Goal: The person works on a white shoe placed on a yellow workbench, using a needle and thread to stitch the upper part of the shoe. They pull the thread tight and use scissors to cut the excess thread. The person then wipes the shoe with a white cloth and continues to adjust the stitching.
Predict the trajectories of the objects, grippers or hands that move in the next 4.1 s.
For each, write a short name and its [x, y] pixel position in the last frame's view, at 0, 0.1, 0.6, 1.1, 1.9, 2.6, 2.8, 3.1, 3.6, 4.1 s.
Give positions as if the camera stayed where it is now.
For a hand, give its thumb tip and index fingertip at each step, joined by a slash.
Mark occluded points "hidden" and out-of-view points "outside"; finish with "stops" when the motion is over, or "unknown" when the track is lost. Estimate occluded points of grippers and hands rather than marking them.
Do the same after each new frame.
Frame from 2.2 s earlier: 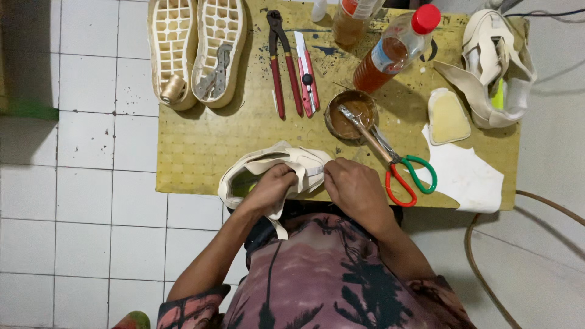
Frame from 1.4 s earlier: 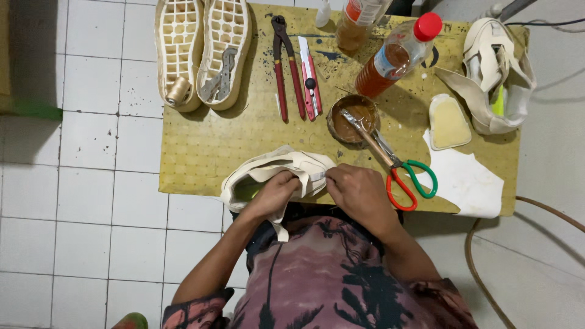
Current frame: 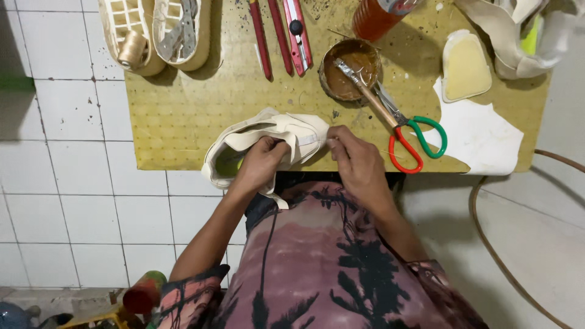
needle and thread: hidden [336, 135] [328, 146] hidden hidden [323, 139] stops
left hand: [284, 152]/[292, 157] [284, 152]/[291, 157] [287, 150]/[286, 159] [291, 151]/[288, 158] [267, 155]/[264, 182] [262, 154]/[265, 147] [271, 154]/[265, 146] [268, 151]/[269, 143] [268, 155]/[277, 142] [293, 148]/[292, 137]
right hand: [335, 147]/[329, 148] [344, 141]/[339, 144] [338, 148]/[335, 147] [329, 193]/[328, 172] [368, 167]/[374, 164] [326, 144]/[323, 141] [326, 143]/[323, 140] [325, 143]/[322, 140] [324, 144]/[322, 140] [324, 136]/[322, 134]

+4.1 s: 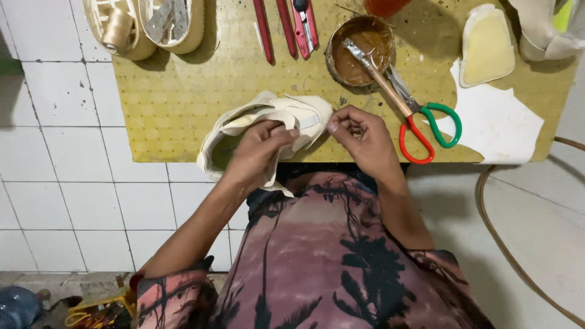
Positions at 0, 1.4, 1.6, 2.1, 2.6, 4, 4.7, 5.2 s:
white shoe upper with green insole: [263, 130] [275, 131] [274, 132] [275, 133] [273, 133] [273, 134] [273, 135] [270, 132]
left hand: [297, 141]/[295, 129] [328, 128]/[319, 141] [330, 126]/[319, 141] [335, 127]/[327, 140] [333, 130]/[326, 145] [339, 131]/[327, 141] [334, 143]/[322, 148] [271, 165]/[275, 158]
right hand: [330, 128]/[327, 126] [343, 140]/[334, 129] [341, 142]/[331, 132] [344, 140]/[333, 134] [345, 141]/[335, 136] [339, 134]/[333, 137] [343, 130]/[344, 136] [343, 133]/[346, 137]

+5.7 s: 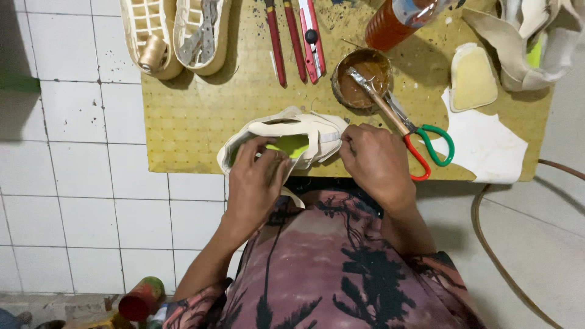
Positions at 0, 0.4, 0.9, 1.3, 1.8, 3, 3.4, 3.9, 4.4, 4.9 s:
white shoe upper with green insole: [281, 142] [282, 141] [281, 145] [281, 147] [279, 148] [278, 145] [280, 150] [283, 153] [276, 152] [270, 149]
left hand: [286, 163]/[284, 162] [295, 164]/[292, 165] [288, 174]/[268, 159] [263, 179]/[260, 178] [128, 147]/[104, 124] [306, 158]/[307, 158] [340, 123]/[326, 131] [347, 140]/[324, 127] [327, 147]/[306, 138] [315, 154]/[306, 138]
right hand: [347, 148]/[351, 153] [347, 149]/[352, 153] [347, 148]/[351, 153] [346, 148]/[350, 154] [347, 145]/[352, 150] [344, 150]/[349, 153] [345, 155]/[345, 154] [351, 159]/[350, 156] [338, 143]/[336, 144] [332, 136]/[330, 139]

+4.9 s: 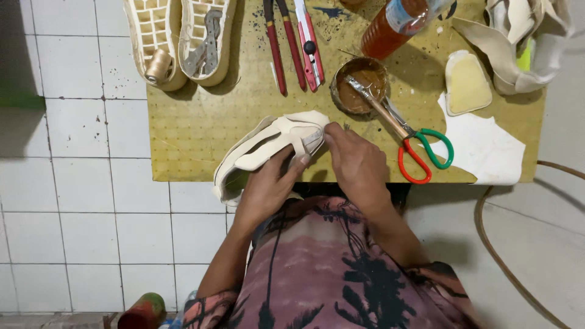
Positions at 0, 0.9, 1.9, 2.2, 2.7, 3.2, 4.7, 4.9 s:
needle and thread: hidden [345, 148] [336, 155] [345, 147] [344, 153] [346, 155] [379, 157] [363, 159]
left hand: [314, 156]/[306, 143] [276, 168]/[284, 157] [253, 166]/[262, 173] [221, 171]/[227, 180] [258, 170]/[252, 164] [248, 167]/[259, 161] [258, 163]/[257, 162] [258, 162]/[256, 163]
right hand: [330, 140]/[328, 144] [355, 158]/[348, 153] [344, 165]/[336, 162] [353, 154]/[354, 156] [357, 153]/[357, 156] [355, 157]/[355, 161] [463, 153]/[464, 165] [439, 153]/[447, 140]

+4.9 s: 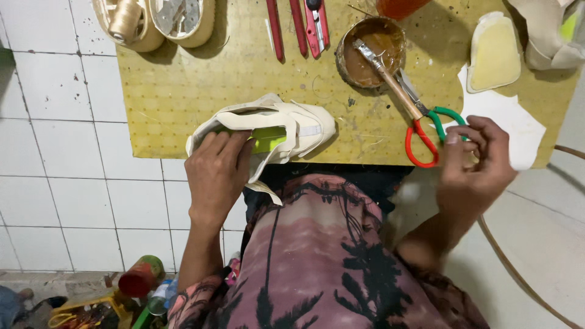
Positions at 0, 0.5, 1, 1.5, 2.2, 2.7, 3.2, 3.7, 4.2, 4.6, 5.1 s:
white shoe upper with green insole: [261, 134] [264, 132] [261, 133] [263, 132] [262, 131] [262, 131] [272, 133] [274, 134] [277, 138] stops
needle and thread: [370, 142] [332, 139] [334, 136] [332, 136] [329, 134] [331, 135] [331, 132] [340, 126] hidden hidden hidden
left hand: [250, 142]/[249, 142] [263, 147]/[240, 163] [253, 143]/[234, 174] [252, 141]/[236, 172] [244, 148]/[240, 171] [261, 144]/[245, 158] [322, 149]/[318, 137] [317, 133]/[317, 136] [341, 123]/[319, 132] [344, 123]/[320, 131] [340, 126]/[316, 129]
right hand: [459, 140]/[470, 125] [338, 146]/[335, 142] [339, 144]/[334, 141] [335, 145]/[331, 141] [334, 142]/[330, 139] [333, 144]/[330, 142] [334, 139]/[330, 138] [344, 133]/[341, 130] [354, 141]/[344, 125] [344, 148]/[335, 138] [347, 150]/[335, 138]

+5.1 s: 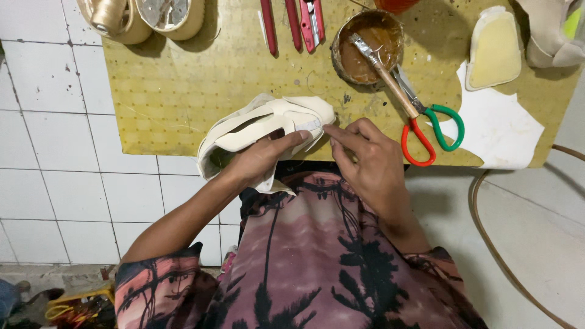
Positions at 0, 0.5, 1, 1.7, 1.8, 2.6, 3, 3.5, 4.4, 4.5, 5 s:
white shoe upper with green insole: [264, 134] [262, 134] [262, 133] [260, 131] [260, 131] [258, 136] [253, 128] [255, 128] stops
left hand: [328, 122]/[306, 124] [323, 137]/[305, 136] [324, 142]/[313, 147] [286, 156]/[280, 135] [259, 160]/[265, 148] [168, 150]/[165, 149] [270, 145]/[283, 125] [268, 164]/[272, 165] [286, 135]/[295, 135] [290, 137]/[292, 143] [290, 134]/[287, 137]
right hand: [337, 146]/[325, 134] [332, 145]/[321, 137] [321, 135]/[323, 142] [327, 135]/[332, 141] [328, 135]/[332, 142] [327, 136]/[331, 143] [325, 135]/[333, 143] [333, 138]/[332, 142] stops

